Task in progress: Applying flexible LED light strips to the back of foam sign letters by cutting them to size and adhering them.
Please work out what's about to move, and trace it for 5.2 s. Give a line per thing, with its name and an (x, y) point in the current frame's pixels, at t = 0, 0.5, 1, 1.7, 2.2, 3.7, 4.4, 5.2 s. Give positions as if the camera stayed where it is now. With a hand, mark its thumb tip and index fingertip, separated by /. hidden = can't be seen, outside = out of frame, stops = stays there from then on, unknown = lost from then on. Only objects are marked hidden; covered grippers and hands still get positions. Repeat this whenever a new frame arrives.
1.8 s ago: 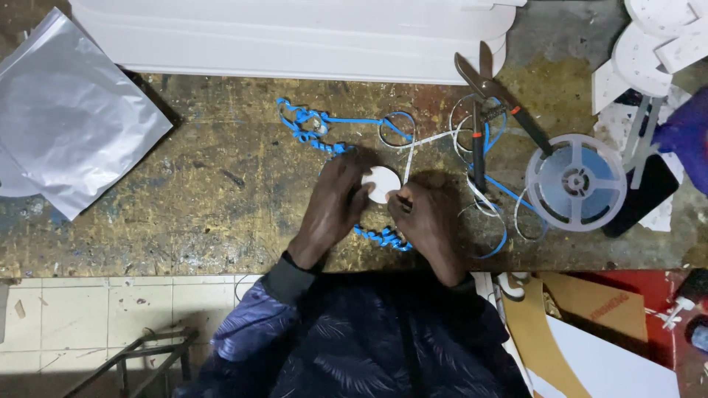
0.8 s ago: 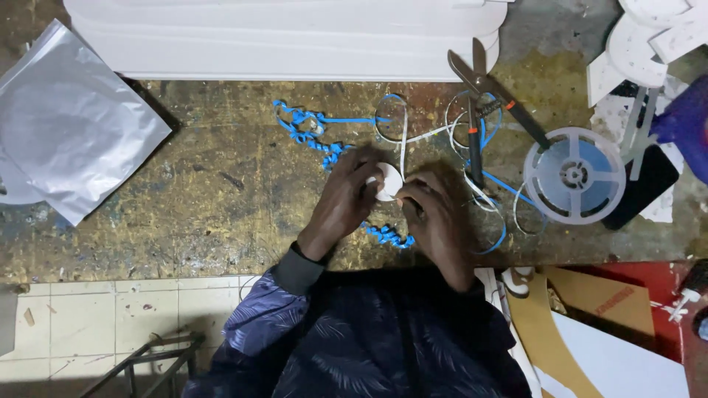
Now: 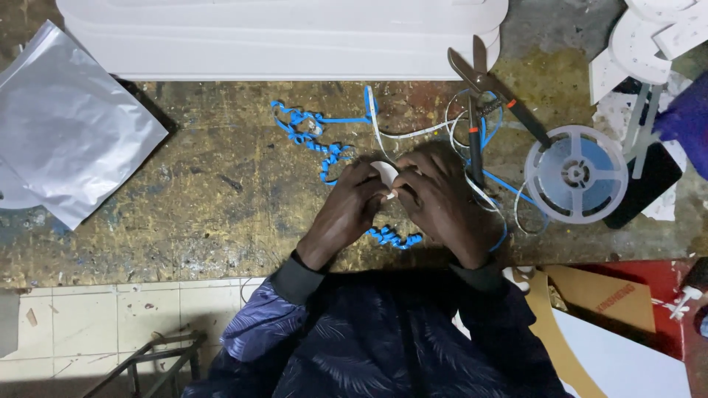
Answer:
small white foam disc: (382, 179) (376, 177) (377, 179) (380, 178) (380, 182) (366, 189) (368, 186) (371, 187)
white flexible LED strip: (387, 138) (379, 134) (380, 133) (379, 133) (384, 133) (385, 137) (368, 151) (371, 146)
left hand: (388, 197)/(393, 196) (375, 201)/(388, 195) (374, 211)/(386, 201) (388, 196)/(383, 196) (391, 189)/(384, 168) (360, 205)/(383, 176) (362, 201)/(362, 193) (361, 192)/(360, 179)
right hand: (393, 189)/(396, 187) (390, 185)/(395, 180) (395, 187)/(388, 159) (395, 188)/(385, 156) (396, 177)/(389, 151) (372, 205)/(374, 205) (373, 195)/(372, 196) (397, 193)/(379, 175)

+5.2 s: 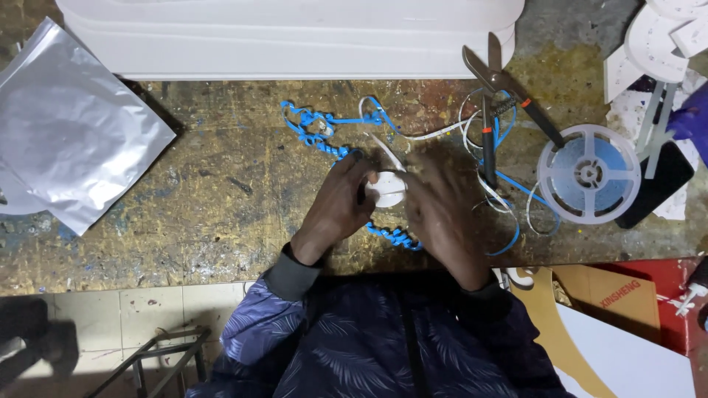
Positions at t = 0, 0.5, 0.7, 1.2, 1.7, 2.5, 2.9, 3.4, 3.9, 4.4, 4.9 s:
metal snips with black and orange handles: (498, 91) (498, 91) (498, 91) (498, 91) (498, 91) (509, 99) (467, 123) (416, 184) (410, 188) (405, 186) (401, 187)
white flexible LED strip: (385, 148) (378, 150) (380, 152) (383, 154) (387, 151) (406, 158) (396, 153) (389, 132) (384, 129) stops
left hand: (374, 195)/(373, 182) (370, 198)/(370, 177) (368, 200)/(367, 176) (383, 196)/(375, 169) (390, 196)/(403, 174) (392, 196)/(398, 195) (388, 189)/(389, 177) (368, 159)/(367, 148) (359, 156)/(357, 156) stops
right hand: (412, 197)/(394, 179) (391, 200)/(390, 198) (398, 193)/(391, 178) (403, 192)/(401, 189) (413, 182)/(399, 180) (487, 136)/(536, 97) (465, 174)/(457, 140) (429, 215)/(422, 194) (428, 214)/(422, 188) (419, 212)/(410, 186) (418, 210)/(412, 185)

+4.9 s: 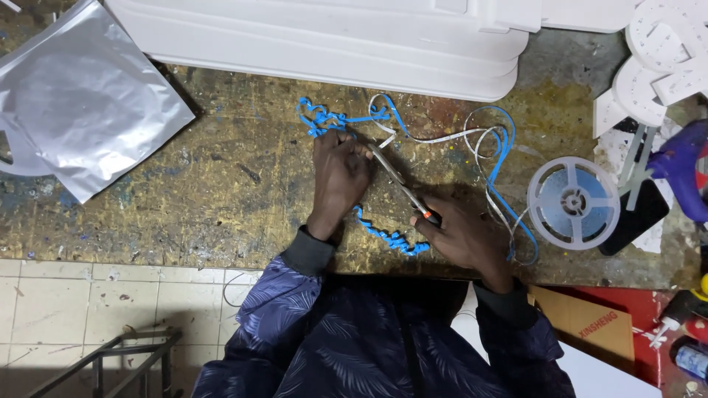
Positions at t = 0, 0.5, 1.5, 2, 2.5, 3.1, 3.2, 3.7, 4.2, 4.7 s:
metal snips with black and orange handles: (406, 191) (406, 190) (442, 176) stops
white flexible LED strip: (394, 135) (395, 135) (450, 143) stops
left hand: (366, 157)/(366, 162) (367, 158)/(367, 161) (366, 167)/(376, 153) (363, 166)/(367, 154) (362, 168)/(369, 154) (363, 169)/(367, 164) (362, 168)/(365, 164) (365, 168)/(368, 166) (363, 166)/(367, 164) (356, 176)/(367, 166)
right hand: (421, 214)/(415, 192) (417, 213)/(411, 195) (385, 167)/(382, 152) (366, 161)/(371, 140) (370, 159)/(376, 131) (374, 164)/(369, 141) (373, 165)/(369, 140) (371, 161)/(369, 146) (369, 161)/(365, 158) (369, 178)/(360, 166)

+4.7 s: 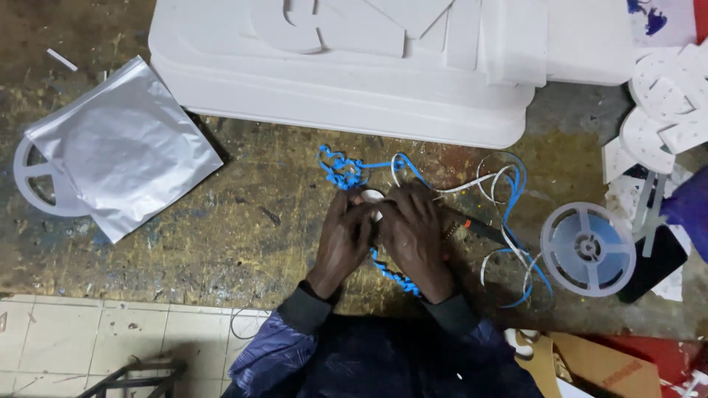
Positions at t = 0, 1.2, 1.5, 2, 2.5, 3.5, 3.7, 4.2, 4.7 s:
small white foam disc: (373, 202) (392, 214) (401, 210) (409, 213) (405, 210) (430, 218) (426, 213) (383, 185) (416, 227)
left hand: (372, 217)/(382, 207) (400, 235)/(382, 195) (395, 230)/(381, 188) (397, 225)/(403, 208) (392, 211)/(399, 198) (440, 226)/(437, 217) (425, 225)/(424, 200) (377, 193)/(376, 170) (413, 234)/(415, 209)
right hand: (384, 219)/(376, 208) (408, 219)/(407, 202) (419, 215)/(418, 199) (428, 222)/(428, 202) (426, 222)/(424, 204) (451, 221)/(445, 205) (462, 218)/(453, 201) (494, 238)/(498, 213) (449, 243)/(444, 217)

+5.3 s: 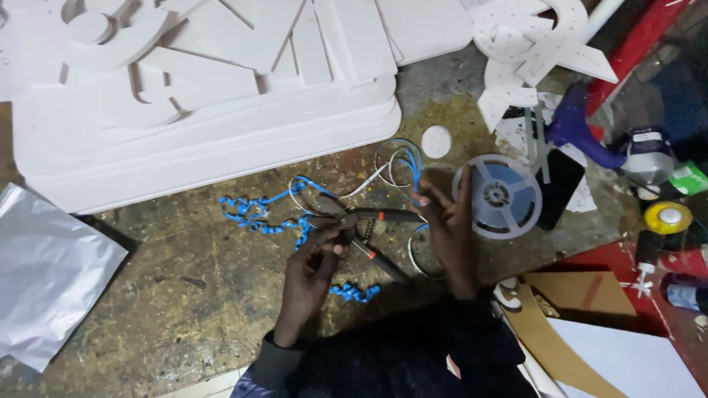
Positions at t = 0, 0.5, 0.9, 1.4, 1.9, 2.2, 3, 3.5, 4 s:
metal snips with black and orange handles: (353, 224) (353, 224) (353, 224) (353, 224) (353, 224) (353, 224) (353, 224) (344, 219) (367, 214)
white foam letter t: (194, 88) (194, 88) (194, 88) (194, 88) (193, 89) (238, 103) (238, 212) (271, 227) (264, 222)
left hand: (338, 246)/(338, 232) (309, 217)/(306, 195) (284, 207)/(283, 190) (153, 127)/(135, 135) (187, 105)/(181, 127) (268, 168)/(262, 174) (248, 226)/(249, 211) (282, 233)/(282, 222) (277, 227)/(279, 217)
right hand: (424, 199)/(464, 169) (326, 240)/(319, 200) (311, 191)/(314, 149) (268, 155)/(276, 133) (262, 109)/(276, 90) (285, 152)/(282, 139) (326, 231)/(318, 201) (343, 234)/(336, 199) (374, 223)/(353, 188)

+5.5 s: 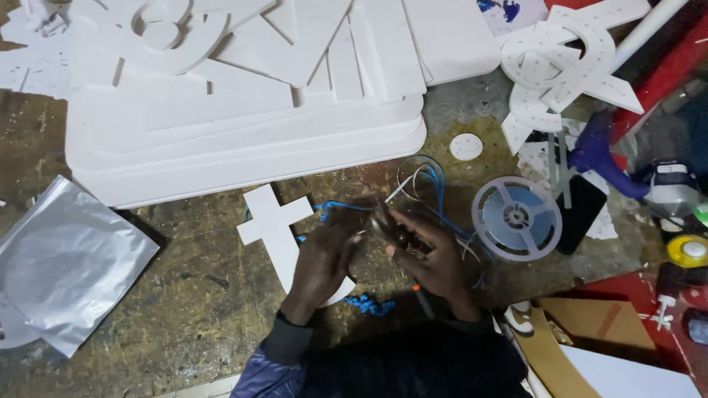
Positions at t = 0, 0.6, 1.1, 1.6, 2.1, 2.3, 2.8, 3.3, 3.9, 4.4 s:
metal snips with black and orange handles: (398, 238) (487, 208) (469, 210) stops
white foam letter t: (283, 247) (283, 247) (283, 247) (281, 246) (275, 240) (273, 248) (276, 264) (311, 250) (338, 243) (338, 243)
white flexible LED strip: (393, 196) (382, 214) (383, 213) (414, 229) (467, 192) (446, 198) (413, 205) (443, 199) (399, 221) (403, 204)
curly blue backing tape: (324, 213) (324, 213) (324, 213) (324, 213) (324, 213) (324, 213) (377, 224) (387, 220) (385, 214) (385, 214)
left hand: (365, 236)/(366, 229) (315, 243)/(323, 236) (307, 245)/(302, 215) (254, 243)/(262, 215) (249, 240)/(243, 221) (250, 243)/(249, 224) (250, 256)/(250, 237) (282, 247)/(270, 224) (317, 255)/(296, 232) (322, 260)/(306, 227)
right hand: (389, 248)/(393, 207) (444, 201)/(438, 177) (342, 233)/(333, 231) (468, 192)/(471, 196) (640, 220)/(624, 207) (479, 219)/(475, 205) (411, 188)/(410, 188) (463, 185)/(460, 175) (309, 228)/(300, 201) (307, 221)/(301, 198)

